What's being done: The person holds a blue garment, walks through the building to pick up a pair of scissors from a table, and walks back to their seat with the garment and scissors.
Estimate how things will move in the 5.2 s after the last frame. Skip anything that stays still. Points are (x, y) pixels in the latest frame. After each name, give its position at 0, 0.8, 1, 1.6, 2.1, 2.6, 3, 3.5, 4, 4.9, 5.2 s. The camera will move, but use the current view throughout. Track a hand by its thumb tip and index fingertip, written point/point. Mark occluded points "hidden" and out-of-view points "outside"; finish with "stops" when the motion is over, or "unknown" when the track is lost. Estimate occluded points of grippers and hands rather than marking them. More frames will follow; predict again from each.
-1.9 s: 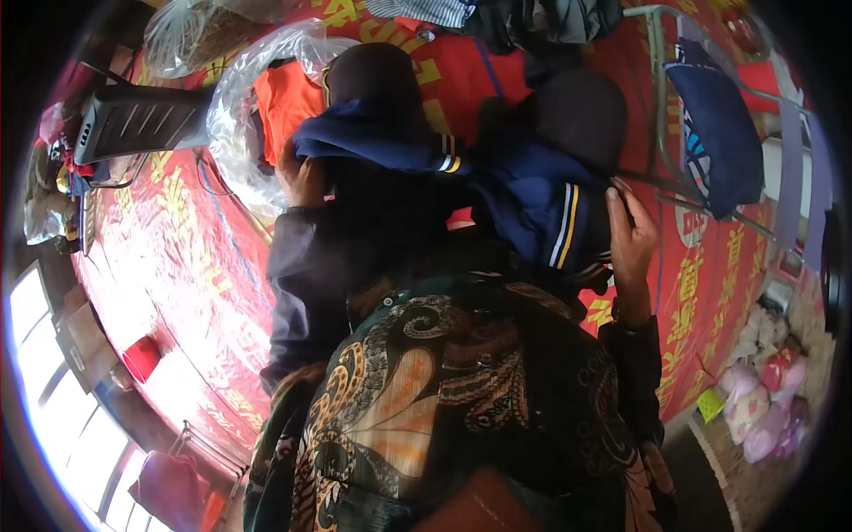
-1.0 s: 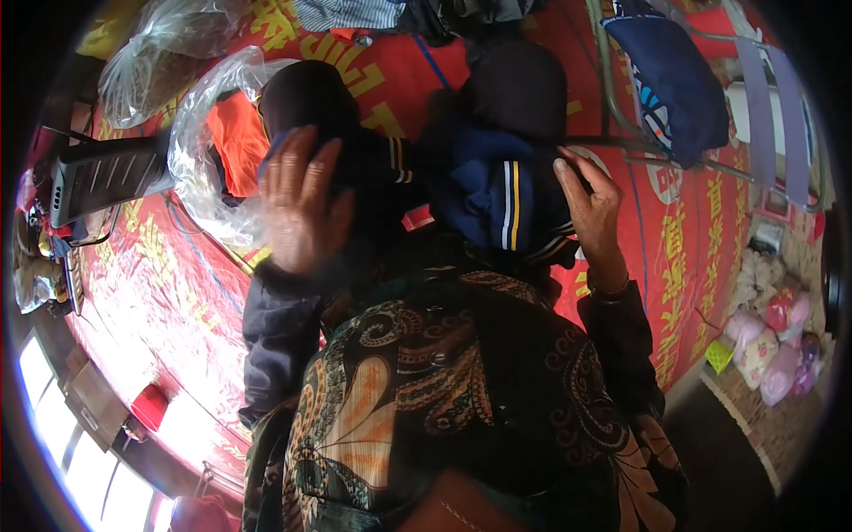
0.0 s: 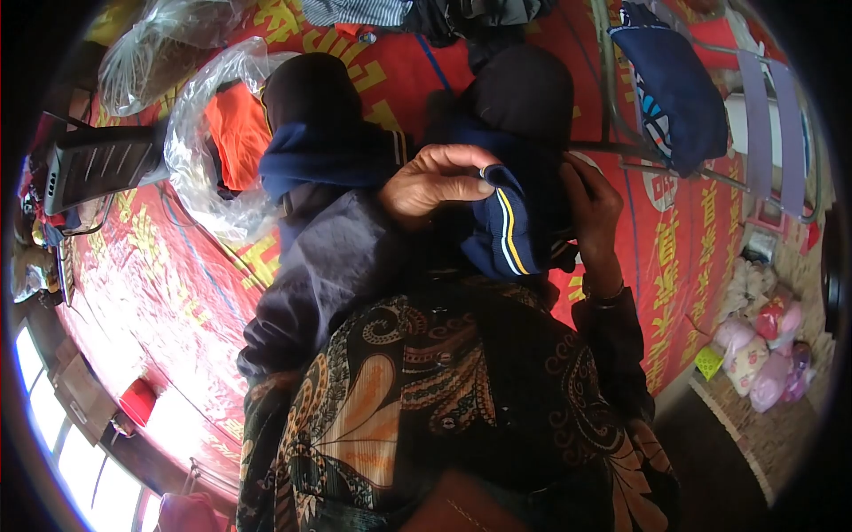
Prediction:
navy garment with striped cuffs: (359, 160) (356, 163) (354, 165) (352, 166) (353, 165) (354, 166) (352, 166) (353, 166) (353, 166) (489, 218) (488, 211)
left hand: (485, 188)/(501, 177) (476, 187)/(496, 179) (474, 186)/(492, 179) (474, 184)/(490, 188) (479, 188)/(496, 176) (484, 189)/(492, 176) (483, 190)/(491, 178) (482, 191)/(490, 178) (484, 193)/(490, 178) (503, 176)/(507, 161) (498, 162)/(500, 149)

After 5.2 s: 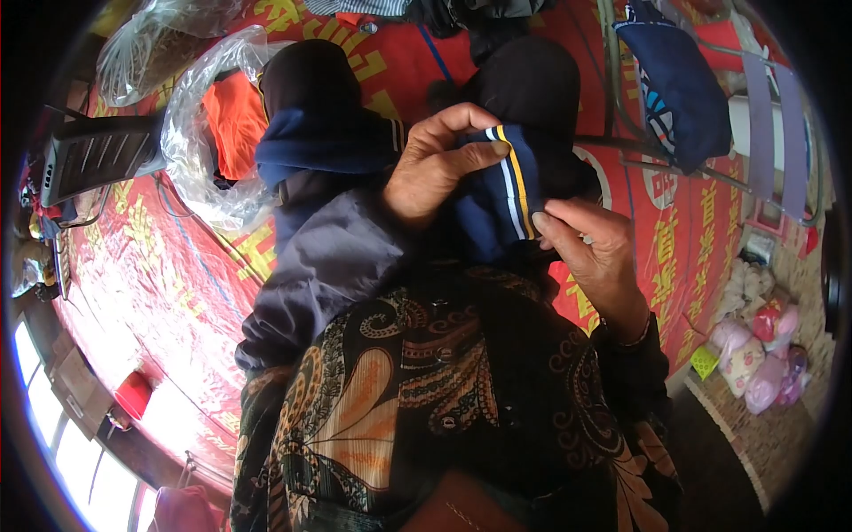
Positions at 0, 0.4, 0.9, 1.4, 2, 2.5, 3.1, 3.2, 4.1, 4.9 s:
navy garment with striped cuffs: (490, 199) (490, 196) (487, 173) (489, 151) (496, 150) (489, 142) (490, 150) (489, 146) (460, 163) (480, 176)
left hand: (502, 149)/(505, 136) (506, 151)/(505, 131) (458, 132)/(458, 121) (490, 198)/(463, 149) (465, 178)/(466, 168) (485, 184)/(494, 177) (482, 192)/(492, 184) (487, 192)/(495, 187) (438, 135)/(463, 135) (454, 141)/(488, 132)
right hand: (539, 225)/(539, 209) (515, 226)/(505, 229) (552, 183)/(554, 194) (541, 164)/(534, 163) (558, 160)/(551, 153) (535, 167)/(532, 162) (524, 187)/(529, 187) (522, 186)/(538, 189) (508, 216)/(504, 201) (544, 189)/(547, 155)

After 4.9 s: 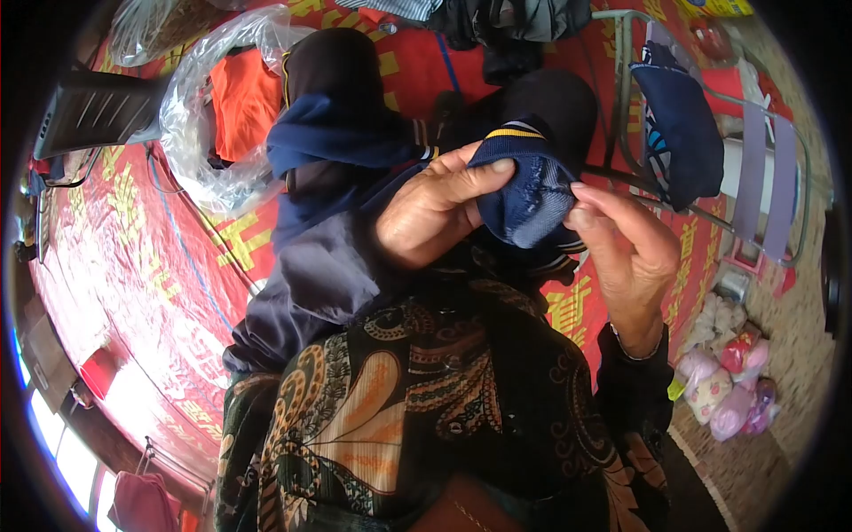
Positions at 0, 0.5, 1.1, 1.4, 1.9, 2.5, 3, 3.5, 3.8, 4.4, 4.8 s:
navy garment with striped cuffs: (519, 193) (538, 188) (533, 192) (535, 196) (536, 191) (530, 185) (534, 176) (532, 174) (531, 168) (530, 170) (534, 178)
left hand: (503, 157)/(531, 153) (524, 151)/(554, 164) (522, 144)/(553, 180) (523, 153)/(547, 171) (547, 200)/(557, 191) (538, 199)/(550, 185) (542, 187)/(548, 170) (537, 184)/(542, 169) (532, 177)/(537, 164) (534, 178)/(543, 165) (541, 190)/(550, 179)
right hand: (573, 213)/(582, 183) (569, 212)/(575, 197) (554, 215)/(556, 214) (569, 216)/(560, 222) (569, 219)/(558, 219) (572, 212)/(561, 218) (554, 230)/(572, 195) (568, 215)/(568, 195) (567, 205)/(566, 190) (569, 215)/(562, 196) (578, 218)/(563, 205)

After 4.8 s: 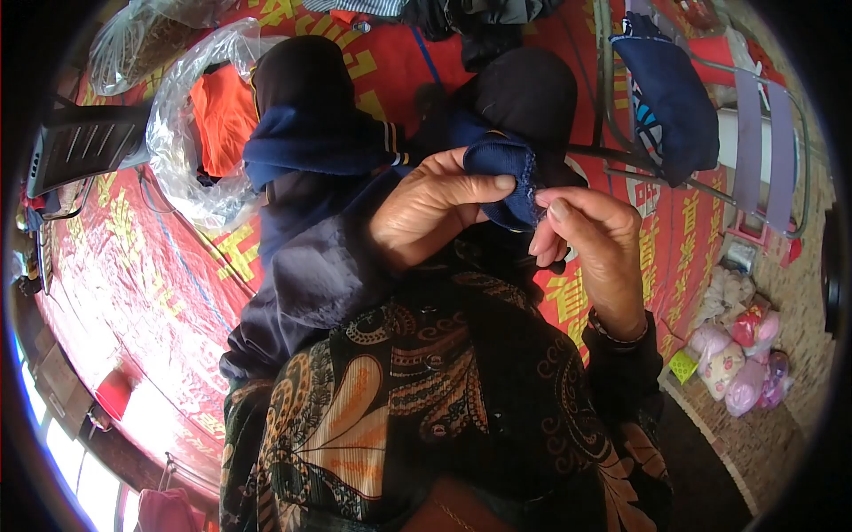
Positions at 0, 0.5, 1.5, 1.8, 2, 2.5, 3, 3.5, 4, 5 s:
navy garment with striped cuffs: (501, 166) (507, 166) (508, 180) (506, 180) (506, 180) (504, 181) (500, 178) (505, 187) (423, 159) (294, 149)
navy garment with striped hem: (519, 250) (519, 250) (519, 250) (519, 250) (519, 250) (519, 250) (519, 250) (519, 250) (519, 250) (503, 204)
left hand: (509, 179)/(518, 166) (510, 179)/(520, 154) (505, 198)/(532, 171) (504, 204)/(535, 170) (507, 206)/(536, 164) (514, 215)/(534, 172) (510, 205)/(525, 177) (518, 224)/(536, 181) (435, 185)/(450, 147) (173, 146)/(183, 110)
right hand: (553, 206)/(535, 192) (529, 224)/(524, 197) (566, 215)/(574, 180) (564, 213)/(572, 177) (560, 212)/(565, 176) (538, 223)/(550, 175) (537, 223)/(542, 197) (585, 182)/(577, 155) (606, 153)/(623, 130) (519, 243)/(512, 214)

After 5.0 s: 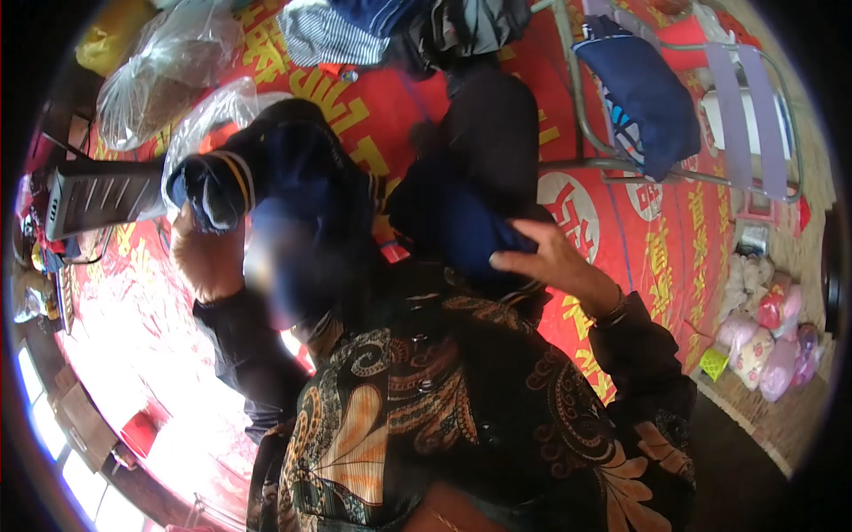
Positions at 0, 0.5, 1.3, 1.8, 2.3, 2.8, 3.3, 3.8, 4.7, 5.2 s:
navy garment with striped cuffs: (293, 199) (295, 215) (288, 227) (291, 230) (290, 256) (298, 257) (301, 249) (299, 246) (307, 226) (310, 182)
navy garment with striped hem: (466, 226) (505, 218) (623, 38) outside outside stops
left hand: (190, 201)/(195, 170) (214, 202)/(212, 174) (214, 205)/(223, 178) (230, 224)/(224, 209) (213, 260)/(221, 254) (244, 255)/(232, 242) (237, 227)/(239, 211) (234, 220)/(230, 203) (252, 186)/(246, 169) (261, 103)/(259, 96)
right hand: (499, 261)/(493, 236) (530, 211)/(520, 202) (713, 72)/(692, 49) outside outside (481, 4)/(478, 21) (477, 80)/(467, 78) (491, 132)/(483, 123) (517, 133)/(526, 117) (452, 55)/(453, 43)

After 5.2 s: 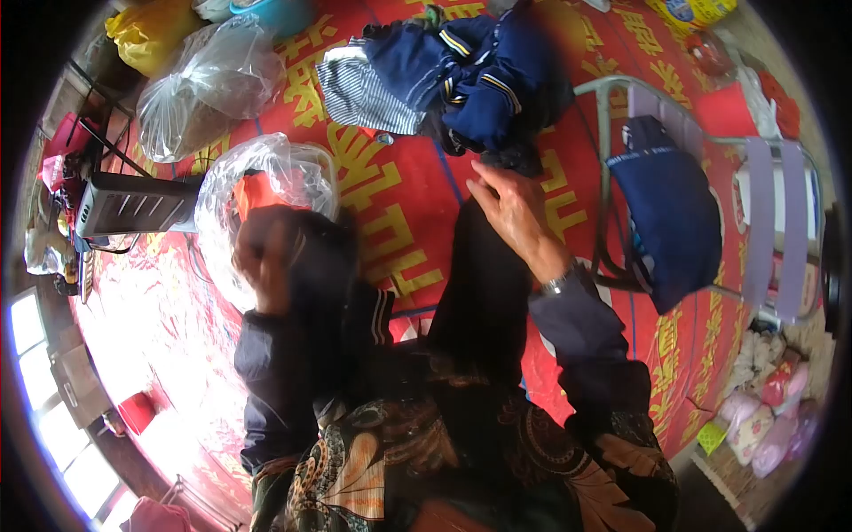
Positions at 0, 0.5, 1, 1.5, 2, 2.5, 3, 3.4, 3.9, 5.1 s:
navy garment with striped cuffs: (326, 313) (312, 190) (290, 243) (363, 396) (401, 317) (344, 20) (511, 22) (682, 208) (729, 347) outside
left hand: (281, 226)/(280, 215) (301, 186)/(301, 172) (313, 206)/(312, 186) (365, 319)/(359, 309) (422, 360)/(407, 328) (288, 18)/(338, 85) outside outside (801, 239)/(773, 240) (685, 530)/(680, 519)
right hand: (475, 182)/(479, 165) (468, 158)/(465, 139) (470, 176)/(472, 157) (526, 256)/(534, 247) (631, 397)/(623, 408) (576, 471)/(574, 474) (522, 477)/(515, 471) (546, 517)/(523, 510) (514, 529)/(497, 528) outside

